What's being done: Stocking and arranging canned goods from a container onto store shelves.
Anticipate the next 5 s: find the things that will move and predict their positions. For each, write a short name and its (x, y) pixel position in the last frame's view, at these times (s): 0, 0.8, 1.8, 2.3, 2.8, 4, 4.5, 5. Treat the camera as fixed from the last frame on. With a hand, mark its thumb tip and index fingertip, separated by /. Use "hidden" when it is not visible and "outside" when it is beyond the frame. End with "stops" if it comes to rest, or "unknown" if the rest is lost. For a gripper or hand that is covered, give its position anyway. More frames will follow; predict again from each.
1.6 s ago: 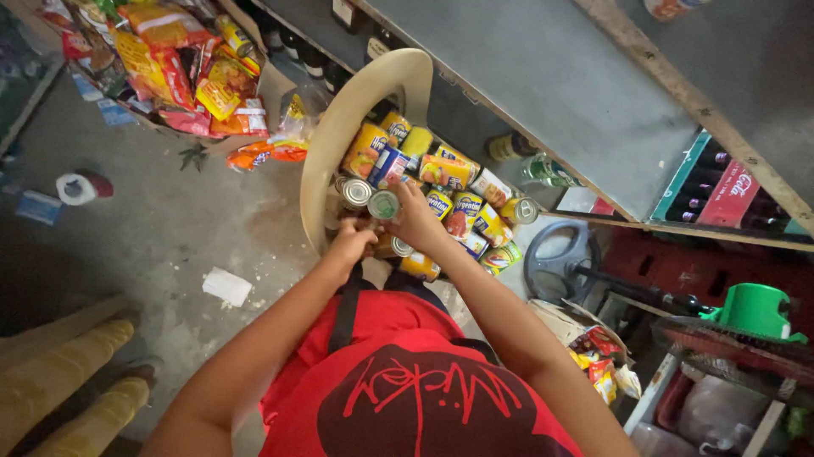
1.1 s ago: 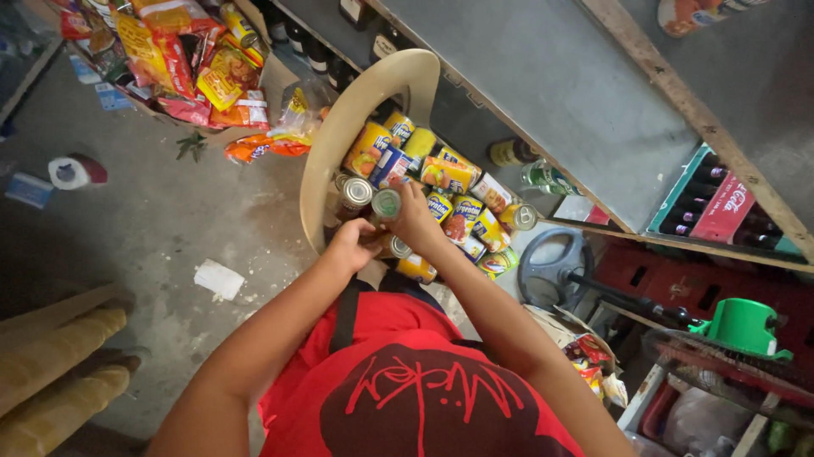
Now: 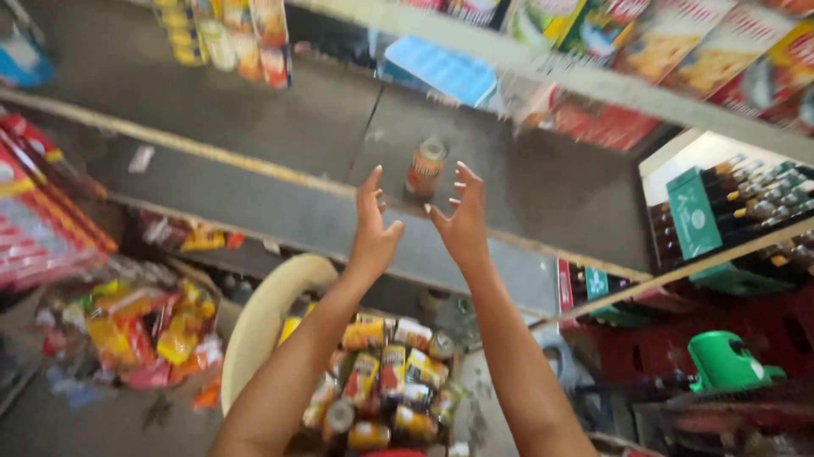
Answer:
orange-labelled can: (426, 169) (450, 186) (377, 392) (363, 393) (359, 378) hidden hidden hidden
stack of yellow and blue Reno cans: (186, 36) (186, 36) (186, 36) (186, 36) (186, 36) (186, 36) (168, 27) (154, 10)
blue and red labelled can: (276, 66) (276, 66) (276, 66) (276, 66) (276, 66) (276, 66) (269, 54) (263, 48)
left hand: (397, 223)/(374, 169) (416, 230)/(423, 175) (374, 415)/(375, 412) (366, 418)/(373, 412) (348, 417)/(354, 403) (112, 141)/(94, 104) (160, 35)/outside (152, 34)/(138, 5)
right hand: (427, 209)/(459, 164) (427, 203)/(454, 172) (375, 409)/(376, 375) (369, 390)/(368, 372) (376, 402)/(379, 379) (255, 142)/(271, 107) (246, 54)/(261, 38) (241, 54)/(266, 30)

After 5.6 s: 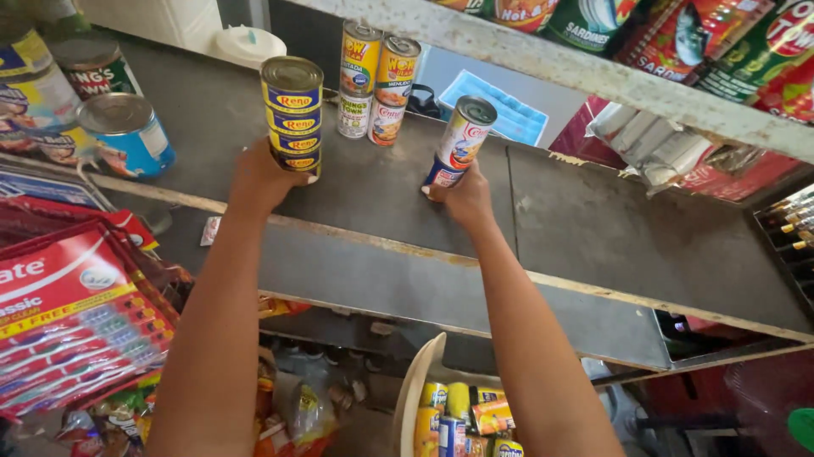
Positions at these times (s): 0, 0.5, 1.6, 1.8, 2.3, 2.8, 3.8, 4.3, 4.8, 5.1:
stack of yellow and blue Reno cans: (296, 137) (286, 155) (280, 160) (282, 165) (289, 170) stops
single yellow and blue Reno can: (293, 88) (280, 105) (273, 111) (275, 113) (285, 116) stops
white Century tuna can: (467, 129) (504, 159) (549, 190) (550, 193) (557, 200) stops
blue and red labelled can: (444, 174) (478, 202) (514, 231) (515, 235) stops
yellow Wow Ulam menudo can: (397, 70) (397, 70) (397, 70) (397, 70) (397, 70) (407, 86) (426, 117) (442, 157) (446, 164) (446, 172)
yellow Wow Ulam afritada can: (360, 58) (360, 58) (360, 58) (360, 58) (360, 58) (368, 76) (385, 109) (399, 147) (403, 154) (404, 164)
white Young's Town can: (355, 114) (355, 114) (355, 114) (355, 114) (355, 114) (359, 111) (379, 157) (391, 194) (395, 201) (394, 208)
white and orange Century can: (387, 123) (387, 123) (387, 123) (387, 123) (387, 123) (387, 123) (412, 162) (428, 204) (430, 209) (427, 215)
left hand: (312, 178)/(295, 149) (302, 196)/(282, 168) (301, 201)/(276, 171) (303, 204)/(279, 173) (299, 253)/(272, 212) (372, 117)/(328, 82) (385, 157)/(365, 136) (398, 200)/(382, 172) (403, 205)/(385, 179) (409, 219)/(383, 187)
right hand: (428, 188)/(456, 162) (461, 214)/(489, 186) (497, 242)/(524, 216) (498, 244)/(528, 218) (505, 291)/(544, 262) (390, 150)/(419, 112) (396, 175)/(429, 151) (411, 214)/(445, 191) (413, 224)/(448, 199) (414, 226)/(448, 202)

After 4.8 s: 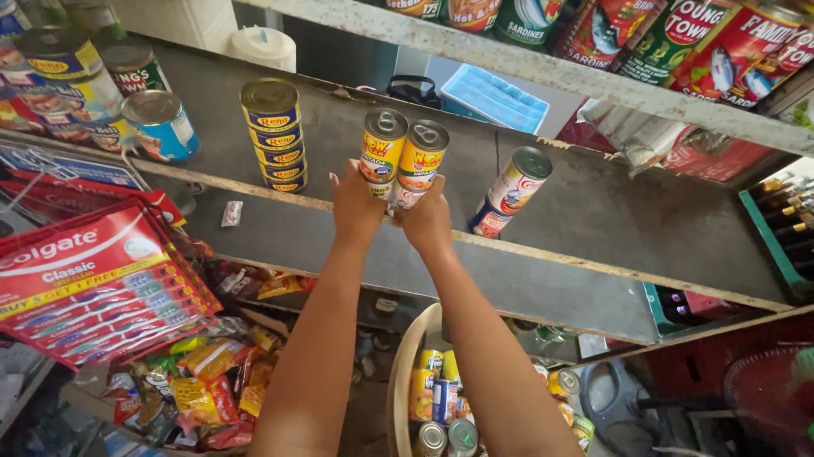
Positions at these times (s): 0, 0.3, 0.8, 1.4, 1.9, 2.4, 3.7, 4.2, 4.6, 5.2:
yellow Wow Ulam menudo can: (422, 152) (423, 160) (424, 166) (561, 362) (492, 409) (486, 412) (486, 422) stops
yellow Wow Ulam afritada can: (383, 143) (383, 153) (380, 161) hidden hidden hidden (473, 245) (627, 431) (592, 432) hidden
left hand: (386, 191)/(368, 168) (391, 205)/(366, 175) (385, 219)/(363, 183) (425, 320)/(416, 284) (477, 409)/(476, 389) (473, 410)/(467, 392) (450, 277)/(434, 237) (600, 418)/(602, 425) (575, 415)/(578, 425) (535, 350)/(528, 326)
right hand: (395, 209)/(426, 185) (396, 212)/(427, 188) (411, 193)/(440, 160) (531, 384)/(565, 355) (499, 431)/(504, 390) (502, 426)/(493, 393) (465, 272)/(512, 235) (609, 451)/(633, 431) (570, 441)/(590, 429) (575, 382)/(588, 366)

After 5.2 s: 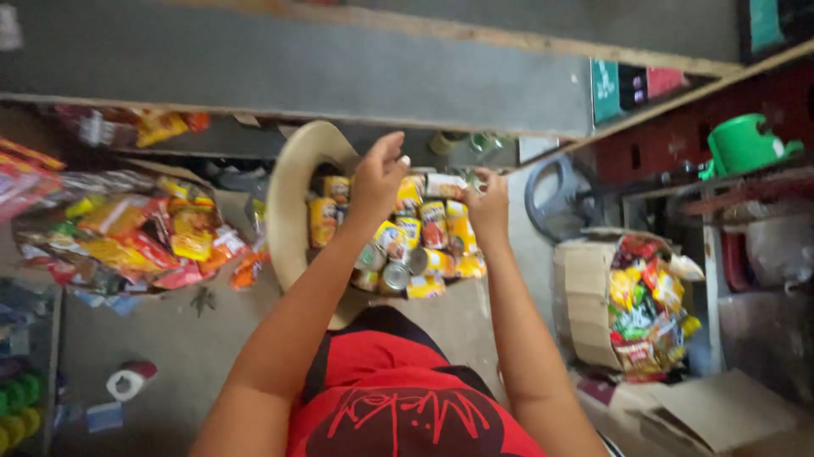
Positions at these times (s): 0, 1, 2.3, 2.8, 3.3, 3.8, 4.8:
blue and red labelled can: hidden hidden hidden outside outside (398, 73) (465, 196)
left hand: (405, 161)/(400, 135) (316, 13)/outside (333, 192)/(347, 180) (278, 49)/(271, 1) outside (373, 99)/(371, 50) (457, 209)/(459, 183)

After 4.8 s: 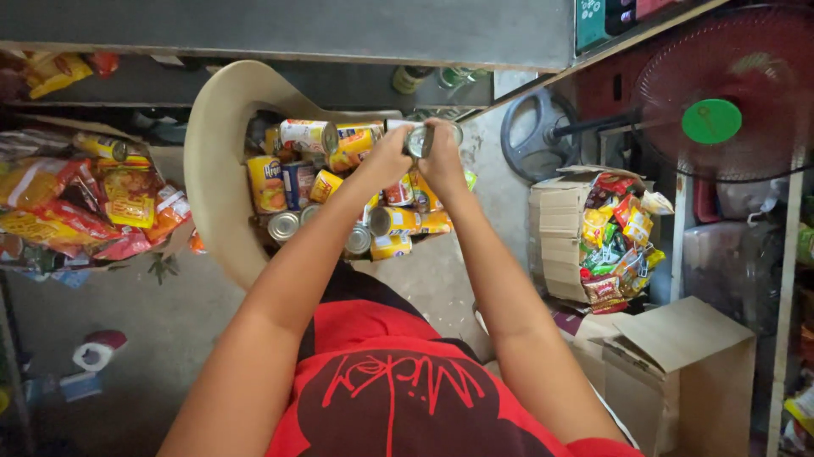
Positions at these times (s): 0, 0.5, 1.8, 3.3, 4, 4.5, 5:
white Young's Town can: hidden hidden hidden hidden outside outside (362, 147)
left hand: (412, 156)/(414, 126) (387, 152)/(397, 116) outside (217, 138)/(220, 104) outside outside (348, 155)/(353, 125)

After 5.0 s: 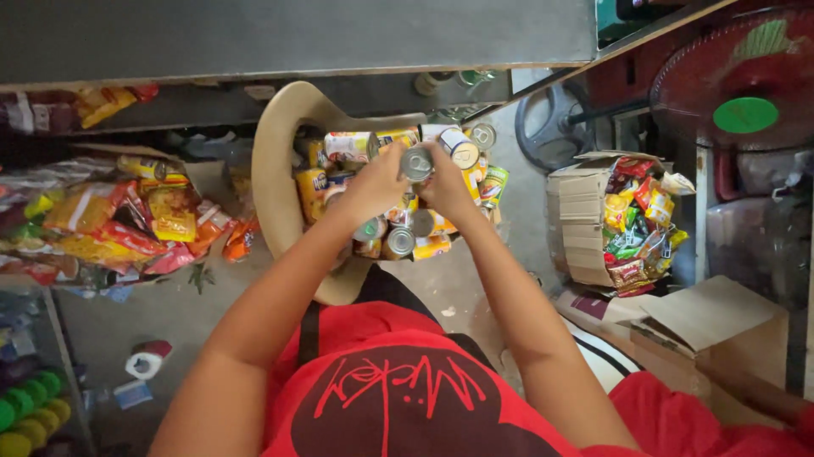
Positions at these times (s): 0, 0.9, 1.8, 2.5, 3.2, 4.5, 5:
single yellow and blue Reno can: hidden hidden hidden (248, 98) (452, 183) hidden hidden
white Young's Town can: (415, 165) (389, 167) hidden hidden (399, 172) hidden hidden
left hand: (402, 174)/(405, 146) (373, 176)/(372, 156) outside outside (437, 202)/(438, 180) outside outside
right hand: (411, 182)/(418, 148) (400, 192)/(397, 158) outside unknown

